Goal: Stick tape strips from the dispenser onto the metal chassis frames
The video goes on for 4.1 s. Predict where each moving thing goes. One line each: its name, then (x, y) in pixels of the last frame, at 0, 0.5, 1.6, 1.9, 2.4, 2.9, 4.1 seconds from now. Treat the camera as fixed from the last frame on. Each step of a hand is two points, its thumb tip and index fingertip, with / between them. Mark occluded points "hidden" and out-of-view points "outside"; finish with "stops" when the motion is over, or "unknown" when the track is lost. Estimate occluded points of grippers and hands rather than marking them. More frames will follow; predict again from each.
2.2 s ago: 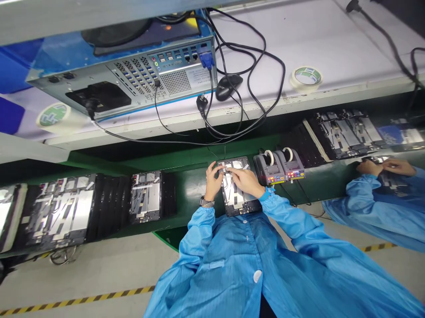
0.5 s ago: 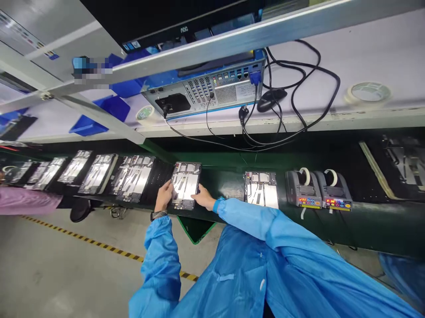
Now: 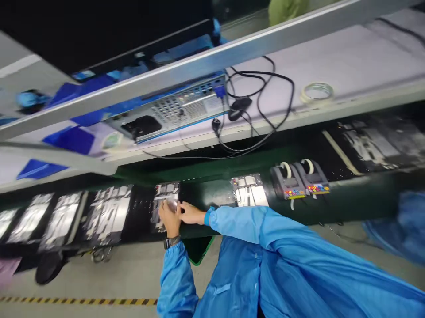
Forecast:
white tape strip: (292, 204) (295, 202) (238, 188) (238, 188) (238, 188) (241, 188) hidden
right hand: (173, 219)/(173, 204) (298, 200)/(299, 202) (244, 190)/(244, 193) (244, 190)/(244, 191) (244, 190)/(244, 191) (247, 189)/(248, 190) (253, 188)/(254, 193)

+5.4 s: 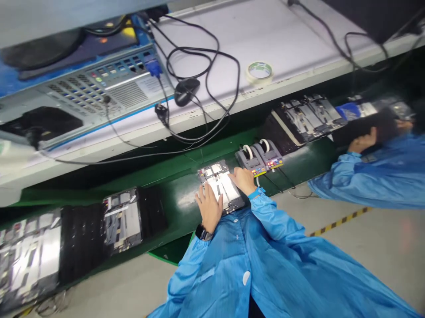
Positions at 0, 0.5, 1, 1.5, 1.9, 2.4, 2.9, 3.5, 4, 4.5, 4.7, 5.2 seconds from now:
white tape strip: hidden hidden (280, 170) (285, 171) (283, 160) (260, 153) (235, 146) (221, 143) (225, 142) (216, 153) stops
white tape strip: hidden hidden hidden (275, 174) (269, 164) (281, 161) (223, 166) (221, 166) hidden hidden hidden hidden
left hand: (222, 195)/(212, 183) (226, 191)/(218, 179) (223, 192)/(213, 181) (222, 187)/(217, 178) (230, 166)/(221, 158) (223, 168)/(219, 160) stops
right hand: (230, 174)/(236, 176) (274, 169)/(276, 172) (275, 169)/(280, 172) (275, 174)/(283, 173) (269, 166)/(281, 161) (283, 161)/(299, 161) (228, 167)/(237, 148) (225, 166)/(222, 143) (228, 161)/(224, 144) (227, 167)/(217, 154) stops

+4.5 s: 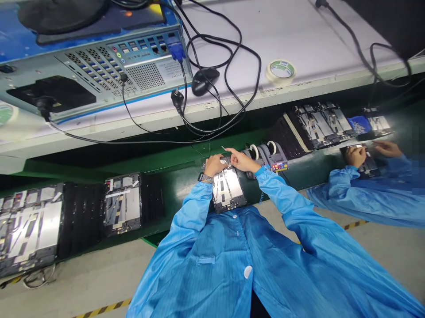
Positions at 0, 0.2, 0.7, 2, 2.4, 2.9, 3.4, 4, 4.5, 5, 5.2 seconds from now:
white tape strip: (223, 148) (224, 148) (221, 149) (239, 147) (225, 158) (203, 159) (200, 162) (200, 162) (209, 174) stops
left hand: (228, 164)/(224, 157) (228, 164)/(224, 157) (228, 164)/(225, 157) (231, 165)/(225, 157) (221, 163)/(220, 154) (210, 175)/(205, 167) (210, 175)/(205, 169) (208, 172)/(205, 168) (208, 172)/(200, 166) (208, 172)/(208, 168) (208, 172)/(209, 168)
right hand: (233, 164)/(225, 150) (232, 164)/(225, 150) (233, 164)/(223, 151) (232, 162)/(238, 150) (228, 167)/(227, 158) (214, 170)/(204, 161) (211, 172)/(202, 163) (212, 169)/(201, 164) (214, 178)/(211, 172) (216, 174)/(210, 173) (216, 173)/(210, 173)

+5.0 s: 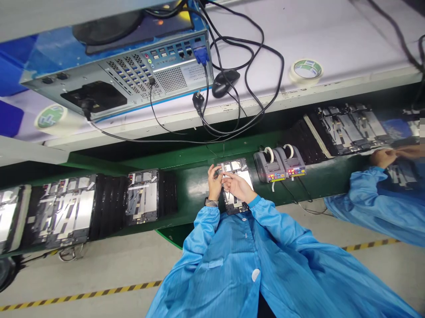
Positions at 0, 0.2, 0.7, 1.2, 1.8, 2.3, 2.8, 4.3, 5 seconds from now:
metal chassis frame: (237, 186) (237, 186) (237, 186) (237, 186) (238, 185) (216, 192) (141, 196) stops
white tape strip: (273, 186) (273, 186) (273, 186) (273, 186) (273, 186) (273, 186) (273, 186) (232, 178) (222, 175)
left hand: (222, 173)/(221, 168) (222, 173)/(222, 169) (221, 174)/(224, 169) (222, 173)/(223, 169) (224, 170)/(221, 167) (208, 197)/(200, 190) (126, 194)/(122, 193) (221, 183)/(220, 179) (219, 178)/(220, 178)
right hand: (229, 175)/(224, 174) (230, 174)/(224, 174) (228, 175)/(220, 179) (233, 178)/(224, 172) (252, 174)/(250, 167) (232, 208)/(231, 188) (144, 216)/(149, 192) (242, 182)/(243, 183) (228, 177)/(228, 177)

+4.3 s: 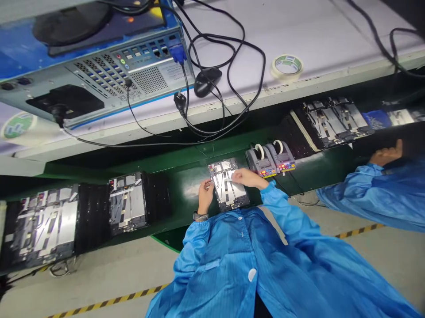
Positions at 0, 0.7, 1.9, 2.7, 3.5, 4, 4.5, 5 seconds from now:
white tape strip: (222, 178) (213, 175) (216, 175) hidden hidden hidden hidden hidden
left hand: (213, 183)/(212, 180) (211, 179)/(212, 179) (214, 178)/(212, 177) (235, 194)/(233, 182) stops
right hand: (233, 181)/(234, 182) (219, 177)/(219, 177) (225, 177)/(225, 174) (229, 175)/(230, 175) (230, 173)/(230, 174) (229, 171)/(229, 172) (229, 172)/(230, 173) (221, 174)/(229, 171)

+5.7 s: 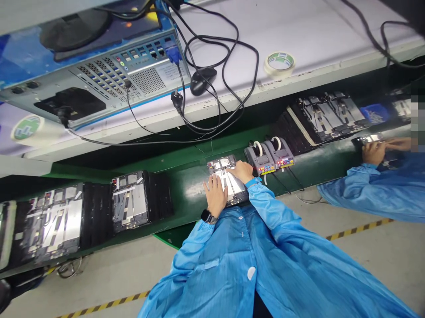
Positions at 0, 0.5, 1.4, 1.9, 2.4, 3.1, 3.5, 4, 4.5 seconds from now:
white tape strip: hidden hidden hidden (292, 171) (289, 169) (278, 159) (271, 152) (236, 137) (234, 141)
white tape strip: hidden hidden hidden hidden hidden hidden (260, 160) (231, 160) (229, 160)
left hand: (226, 187)/(221, 176) (214, 173)/(211, 169) (229, 179)/(207, 168) (230, 179)/(208, 168) (230, 179)/(208, 168) (226, 178)/(208, 168) (234, 166)/(223, 155) (232, 163)/(225, 157) (231, 163)/(225, 157)
right hand: (227, 169)/(236, 169) (286, 178)/(288, 183) (281, 169)/(283, 171) (288, 172)/(291, 173) (285, 169)/(288, 170) unknown

